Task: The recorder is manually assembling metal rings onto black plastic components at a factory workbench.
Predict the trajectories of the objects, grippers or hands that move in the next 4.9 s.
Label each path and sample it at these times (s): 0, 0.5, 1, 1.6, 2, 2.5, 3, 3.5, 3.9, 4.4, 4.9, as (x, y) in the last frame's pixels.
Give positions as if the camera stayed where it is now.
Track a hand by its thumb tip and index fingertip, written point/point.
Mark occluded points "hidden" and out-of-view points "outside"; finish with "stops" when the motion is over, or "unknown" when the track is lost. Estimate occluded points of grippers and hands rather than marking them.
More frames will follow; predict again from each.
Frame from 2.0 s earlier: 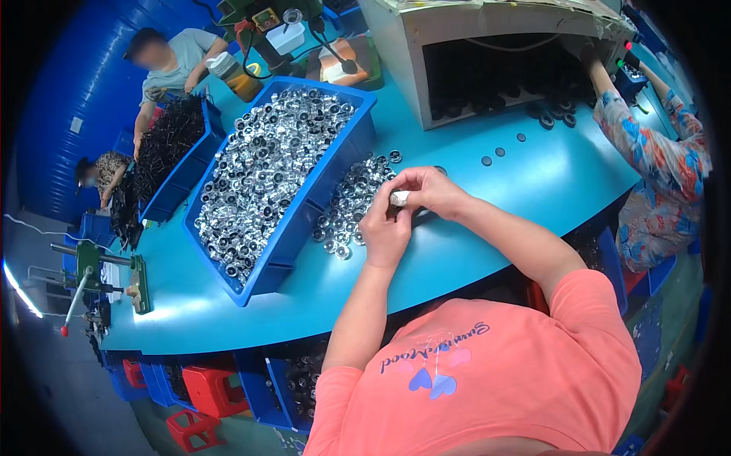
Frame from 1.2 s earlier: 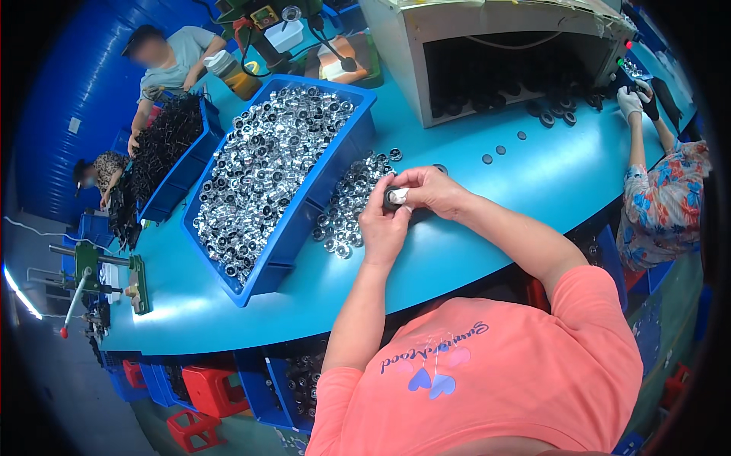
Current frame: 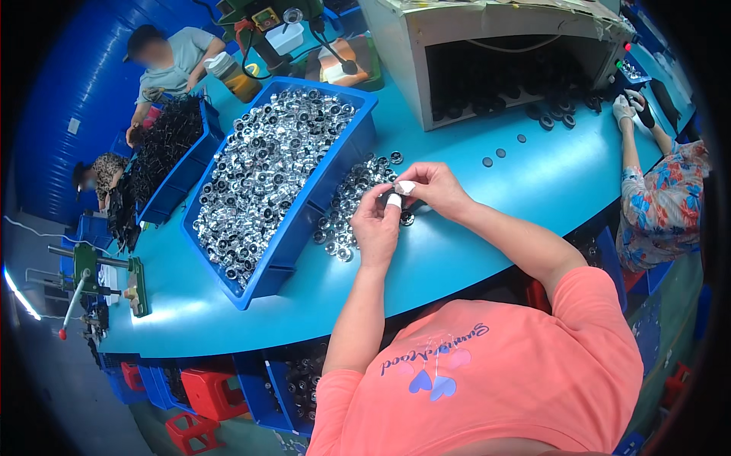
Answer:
black rubber wheel with chrome hub: (392, 194) (396, 192) (298, 350) hidden hidden hidden hidden hidden hidden hidden hidden
black rubber ring: (441, 174) (441, 174) (441, 174) (428, 181) (387, 199) (380, 201) (384, 200) (388, 201) (392, 202) (387, 200) (399, 198)
chrome metal hub: hidden hidden hidden hidden hidden (403, 187) (412, 187) (406, 195) (402, 198) (406, 195) (416, 201)
left hand: (393, 203)/(390, 188) (412, 206)/(393, 176) (309, 359)/(293, 339) (383, 246)/(382, 226) (365, 192)/(388, 181) (359, 195)/(382, 182) (361, 196)/(383, 183) (371, 197)/(386, 184) (376, 197)/(389, 183) (379, 202)/(386, 200) (390, 205)/(394, 200)
right hand: (398, 188)/(396, 187) (403, 177)/(398, 178) (469, 107)/(467, 105) (436, 196)/(424, 172) (412, 189)/(400, 172) (415, 208)/(402, 188) (418, 198)/(406, 183) (408, 208)/(402, 190) (408, 208)/(402, 192) (409, 210)/(394, 191) (402, 220)/(403, 212)

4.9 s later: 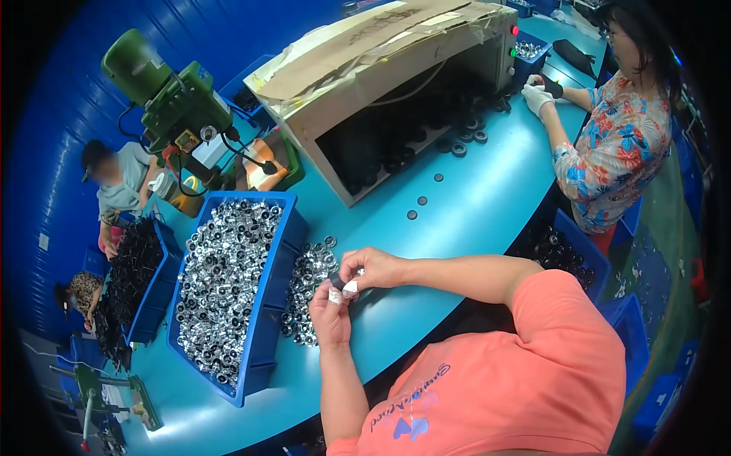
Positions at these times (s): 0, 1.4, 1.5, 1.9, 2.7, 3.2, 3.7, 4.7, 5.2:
chrome metal hub: (356, 275) (362, 262) (363, 264) (362, 265) (353, 247) (344, 264) (343, 265) (344, 279) (338, 284)
right hand: (349, 296)/(348, 288) (349, 281)/(350, 274) (351, 286)/(352, 278) (354, 288)/(354, 280) (349, 248)/(342, 245) (349, 279)/(334, 262) (348, 278)/(336, 261) (353, 281)/(340, 274) (347, 281)/(335, 277)

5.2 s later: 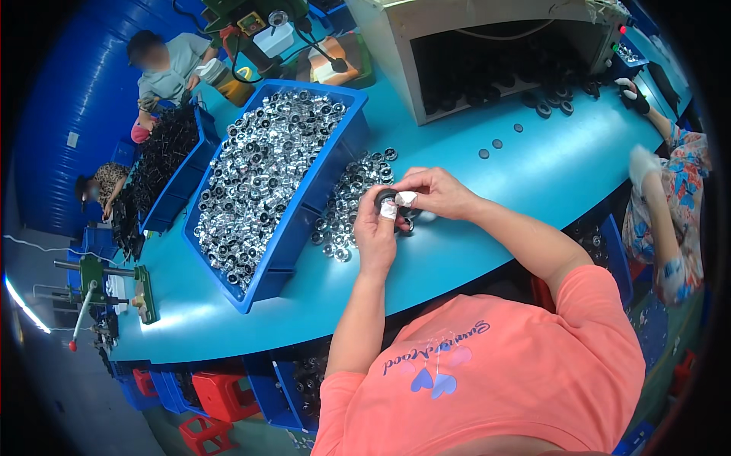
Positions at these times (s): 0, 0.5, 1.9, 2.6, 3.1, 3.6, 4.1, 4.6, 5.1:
black rubber ring: (387, 201) (384, 203) (404, 199) (388, 200) (388, 202) (390, 197) (395, 201) (398, 205) (361, 246)
chrome metal hub: (391, 201) hidden hidden hidden hidden (390, 196) (396, 199) (380, 221) (361, 246)
left hand: (391, 202)/(389, 188) (385, 200)/(386, 189) (398, 214)/(394, 181) (391, 201)/(389, 186) (390, 202)/(389, 187) (407, 207)/(387, 178) (405, 207)/(393, 183) (404, 209)/(393, 183) (379, 255)/(354, 231)
right hand: (403, 200)/(390, 192) (403, 208)/(388, 196) (402, 200)/(401, 193) (399, 194)/(389, 192) (399, 195)/(389, 194) (402, 190)/(391, 190) (401, 197)/(391, 192) (404, 201)/(396, 195) (417, 182)/(409, 180)

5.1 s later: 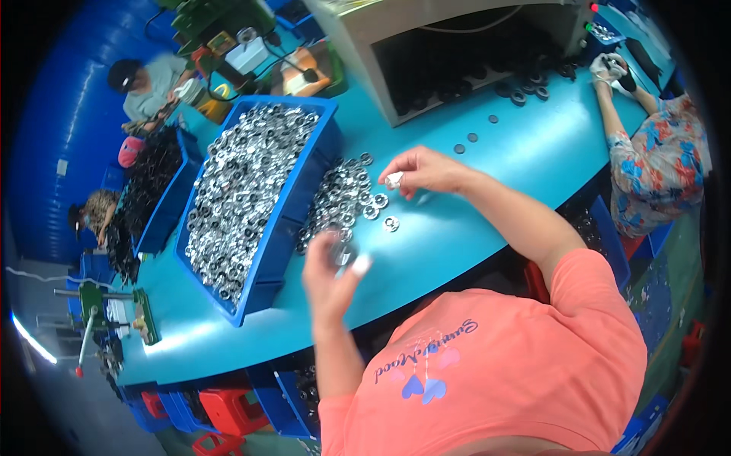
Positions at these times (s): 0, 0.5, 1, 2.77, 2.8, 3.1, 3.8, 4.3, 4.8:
black rubber ring: hidden hidden (388, 154) (356, 205) stops
left hand: (360, 261)/(334, 239) (321, 393)/(302, 378) (376, 217)/(375, 194) (334, 208)/(347, 190) (334, 209)/(346, 192) (335, 209)/(352, 202) (335, 207)/(348, 189) stops
right hand: (392, 184)/(384, 183) (410, 104)/(408, 87) (404, 167)/(403, 155) (390, 198)/(382, 183) (389, 196)/(382, 181) (383, 189)/(381, 173) (383, 192)/(373, 179) (385, 194)/(374, 186) (383, 195)/(374, 188)

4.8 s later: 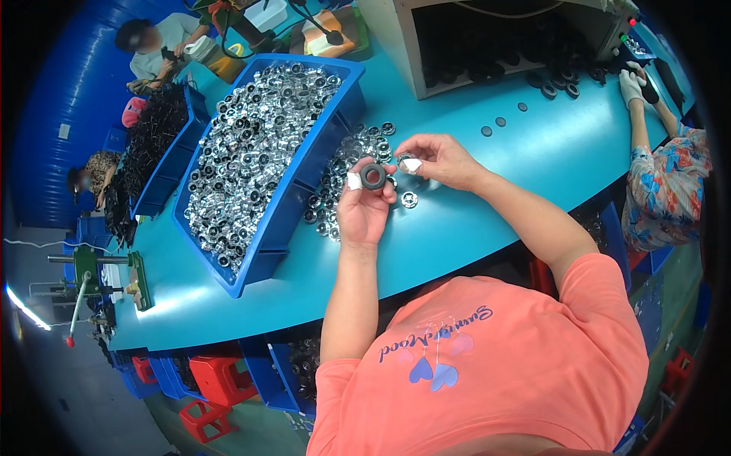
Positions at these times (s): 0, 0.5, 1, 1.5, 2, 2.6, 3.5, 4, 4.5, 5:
black rubber ring: (372, 176) (375, 172) (380, 178) (377, 175) (375, 174) (372, 180) (380, 171) (381, 171) (382, 171) (388, 173)
chrome metal hub: (404, 162) (404, 162) (405, 162) (405, 153) (405, 155) (428, 103) (403, 159) (402, 160) (404, 159) (400, 174)
left hand: (350, 174)/(369, 159) (355, 175)/(368, 161) (361, 176)/(377, 172) (354, 173)/(371, 158) (353, 171)/(371, 158) (349, 175)/(364, 159) (366, 177)/(371, 155) (367, 175)/(373, 155) (367, 176)/(373, 155) (381, 174)/(386, 158)
right hand: (406, 168)/(396, 159) (406, 168)/(397, 159) (407, 168)/(397, 159) (412, 163)/(398, 152) (411, 162)/(404, 153) (437, 109)/(429, 99) (415, 168)/(397, 151) (421, 169)/(394, 151) (413, 171)/(396, 152) (408, 179)/(400, 168)

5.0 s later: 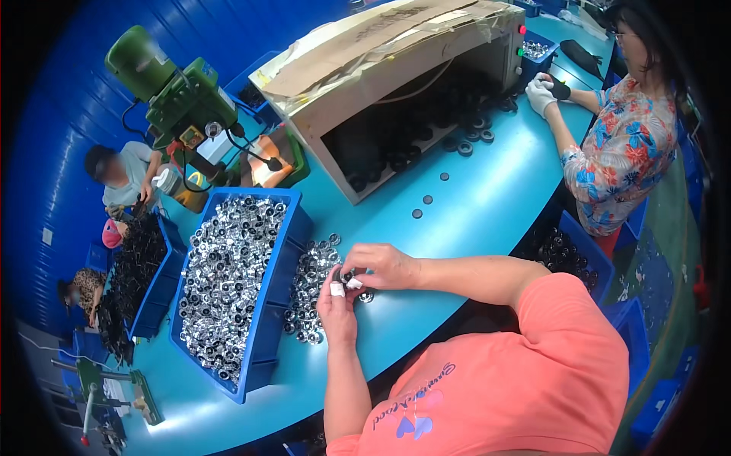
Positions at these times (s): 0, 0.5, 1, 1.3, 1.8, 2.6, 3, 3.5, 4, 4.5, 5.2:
black rubber ring: (342, 277) (340, 278) (335, 286) (335, 284) (337, 286) (336, 285) (334, 286) (332, 285) (329, 286) (341, 283) (348, 281)
chrome metal hub: (349, 277) (345, 281) (341, 284) (339, 286) (340, 286) hidden hidden (335, 285) (334, 286) hidden hidden
left hand: (336, 280)/(338, 265) (334, 283)/(337, 269) (341, 281)/(337, 269) (340, 282)/(335, 272) (341, 282)/(337, 274) (336, 283)/(333, 275) (331, 286)/(331, 276) (335, 284)/(324, 271) (332, 285)/(328, 273) (344, 283)/(337, 267) (359, 280)/(344, 260)
right hand: (358, 278)/(348, 272) (354, 286)/(348, 282) (355, 285)/(339, 277) (351, 282)/(338, 275) (350, 283)/(340, 281) (348, 282)/(338, 278) (346, 285)/(337, 282) (344, 279)/(331, 276) (347, 279)/(335, 277) (354, 282)/(347, 280) (347, 272)/(347, 269)

